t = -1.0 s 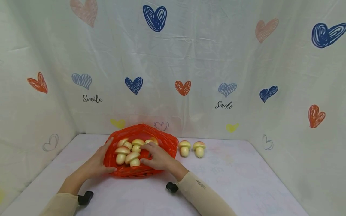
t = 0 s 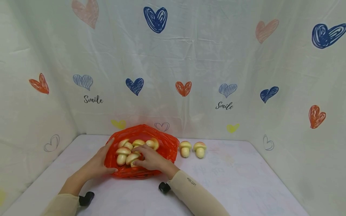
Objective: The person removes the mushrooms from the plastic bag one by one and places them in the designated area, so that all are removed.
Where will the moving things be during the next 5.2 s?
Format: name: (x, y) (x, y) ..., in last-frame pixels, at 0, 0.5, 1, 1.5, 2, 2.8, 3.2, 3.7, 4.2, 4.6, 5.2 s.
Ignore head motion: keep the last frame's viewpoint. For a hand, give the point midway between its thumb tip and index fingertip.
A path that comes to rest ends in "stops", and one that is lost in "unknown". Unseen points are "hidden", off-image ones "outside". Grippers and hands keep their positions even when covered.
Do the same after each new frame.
cream mushroom with pinkish cap: (132, 159) (133, 160) (133, 160) (133, 160) (134, 159) (136, 154) (140, 155) (151, 154) (164, 153) (173, 152) (185, 148)
right hand: (130, 159) (129, 160) (128, 161) (128, 161) (130, 161) (131, 154) (136, 155) (146, 155) (161, 155) (170, 153) (182, 149)

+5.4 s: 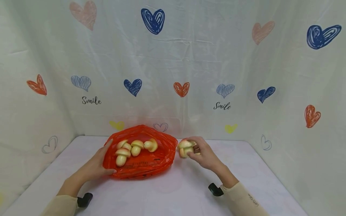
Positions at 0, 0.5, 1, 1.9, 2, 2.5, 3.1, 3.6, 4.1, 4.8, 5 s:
cream mushroom with pinkish cap: (187, 147) (198, 142) (204, 141) (211, 142) (211, 142) (213, 146) (212, 148) stops
right hand: (185, 148) (196, 143) (202, 142) (209, 144) (209, 144) (211, 146) stops

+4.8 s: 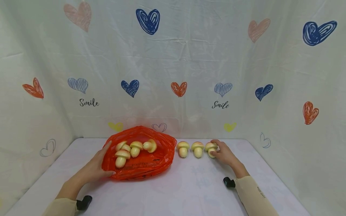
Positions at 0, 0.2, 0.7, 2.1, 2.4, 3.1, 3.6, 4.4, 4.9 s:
right hand: (210, 148) (211, 148) (211, 148) (205, 143) (199, 144) (189, 150) (175, 151) (159, 150) (149, 149)

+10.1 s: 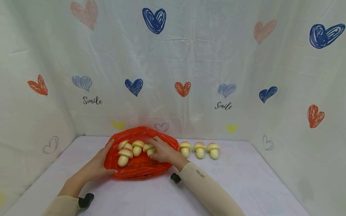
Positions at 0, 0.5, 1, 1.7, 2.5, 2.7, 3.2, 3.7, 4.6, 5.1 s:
cream mushroom with pinkish cap: (150, 149) (148, 151) (151, 153) (160, 152) (180, 152) (185, 151) (196, 149) (205, 147) (215, 146) (221, 146)
right hand: (145, 151) (143, 152) (145, 155) (156, 154) (177, 154) (181, 154) (193, 151) (203, 149) (213, 148) (219, 147)

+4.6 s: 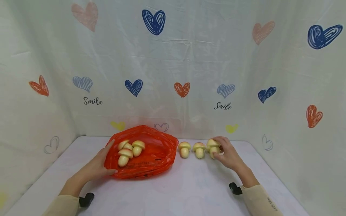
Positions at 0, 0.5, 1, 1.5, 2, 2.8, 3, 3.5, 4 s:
cream mushroom with pinkish cap: (214, 146) (220, 146) (223, 146) (227, 148) stops
right hand: (212, 148) (218, 147) (223, 147) (226, 148) stops

